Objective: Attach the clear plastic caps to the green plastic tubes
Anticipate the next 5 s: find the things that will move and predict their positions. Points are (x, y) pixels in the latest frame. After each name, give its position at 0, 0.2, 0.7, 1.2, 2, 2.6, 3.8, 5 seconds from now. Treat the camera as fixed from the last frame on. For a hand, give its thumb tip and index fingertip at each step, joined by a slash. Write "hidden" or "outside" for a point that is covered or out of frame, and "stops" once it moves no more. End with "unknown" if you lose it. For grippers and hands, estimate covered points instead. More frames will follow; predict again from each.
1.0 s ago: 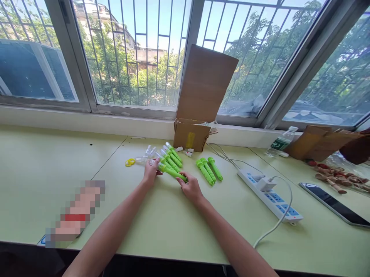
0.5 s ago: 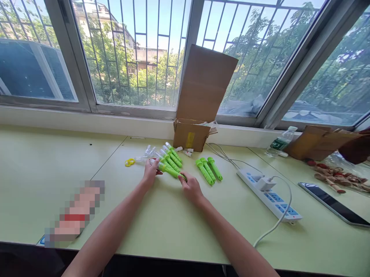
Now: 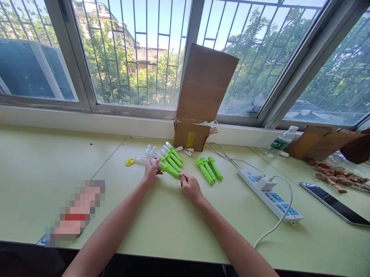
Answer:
right hand: (180, 175)/(179, 182) (182, 175)/(182, 170) (182, 175)/(182, 169) (182, 176)/(180, 170) (182, 174)/(182, 175) (182, 174)/(182, 171) (180, 174)/(179, 177) (174, 183)/(178, 183)

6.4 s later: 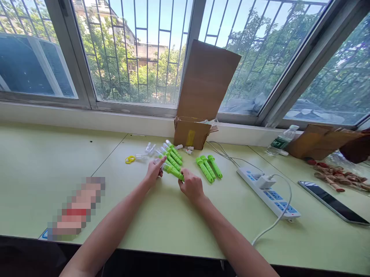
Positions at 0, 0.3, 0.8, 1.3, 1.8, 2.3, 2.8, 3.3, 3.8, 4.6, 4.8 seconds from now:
green plastic tube: (175, 172) (174, 175) (173, 178) (175, 175) (173, 176) (177, 179) (178, 179) stops
clear plastic cap: (161, 164) (162, 166) (161, 166) (162, 164) hidden hidden hidden (168, 177) hidden hidden hidden
left hand: (166, 160)/(163, 165) (164, 161)/(161, 164) (165, 162)/(161, 164) (167, 161)/(164, 163) (168, 169)/(163, 176) (169, 166)/(165, 175) (171, 171)/(167, 174) (167, 180)/(165, 180) (167, 170)/(169, 172) (166, 176)/(167, 175) (166, 175)/(167, 174)
right hand: (182, 178)/(182, 174) (178, 180)/(180, 181) (175, 191)/(180, 189) (175, 180)/(178, 182) (182, 178)/(179, 175) (184, 184)/(183, 184) (183, 182)/(183, 182) (186, 179)/(186, 180) (186, 183)/(188, 184) stops

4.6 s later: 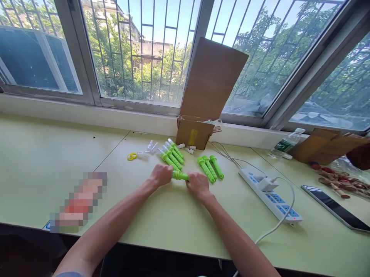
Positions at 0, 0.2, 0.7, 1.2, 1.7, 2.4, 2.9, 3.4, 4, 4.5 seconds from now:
green plastic tube: (182, 176) (182, 176) (182, 176) (181, 173) (185, 164) (195, 165) (194, 166) (191, 166) (190, 163) (189, 163)
clear plastic cap: hidden hidden hidden (168, 167) (172, 151) (188, 152) (186, 155) (183, 153) (183, 151) (183, 150)
left hand: (167, 174)/(168, 173) (167, 173)/(168, 172) (168, 170)/(170, 171) (171, 168)/(169, 158) (163, 162)/(160, 150) (164, 165)/(162, 155) stops
right hand: (189, 179)/(189, 180) (189, 181)/(189, 181) (188, 180)/(189, 182) (186, 179)/(182, 169) (188, 173)/(186, 164) (197, 172)/(197, 164) (197, 173)/(196, 165) (193, 173)/(193, 165) (194, 172)/(193, 169) (193, 172)/(193, 169)

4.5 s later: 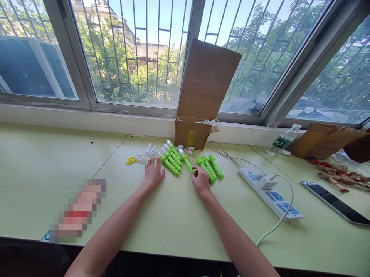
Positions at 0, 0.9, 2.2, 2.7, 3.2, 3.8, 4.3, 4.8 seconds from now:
green plastic tube: (206, 170) (206, 170) (206, 170) (206, 170) (201, 169) (199, 171) (197, 171) (184, 180)
yellow plastic ring: (129, 162) (129, 162) (129, 162) (129, 162) (133, 160) hidden hidden (166, 168)
left hand: (163, 169)/(160, 160) (161, 168)/(158, 169) (161, 167)/(158, 168) (148, 159)/(143, 153) (142, 164)/(141, 155) (164, 171)/(170, 169) (168, 172)/(174, 169) (164, 169)/(168, 166)
right hand: (193, 173)/(192, 170) (191, 173)/(190, 169) (195, 173)/(196, 166) (195, 173)/(196, 167) (195, 174)/(197, 168) (197, 171)/(197, 167) (200, 172)/(201, 164) (188, 174)/(188, 163)

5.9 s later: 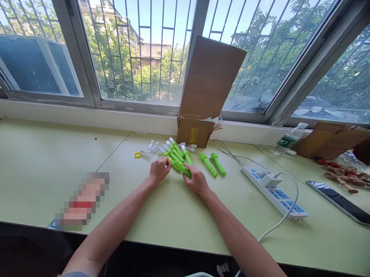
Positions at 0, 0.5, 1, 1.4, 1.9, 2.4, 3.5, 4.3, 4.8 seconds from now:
yellow plastic ring: (169, 159) (173, 163) (172, 160) (173, 160) (175, 163) (177, 165) (179, 169) stops
left hand: (170, 163)/(168, 166) (173, 165)/(172, 169) (174, 162)/(172, 160) (174, 163)/(173, 160) (177, 165)/(175, 163) (180, 169)/(175, 166) (182, 175)/(178, 170) stops

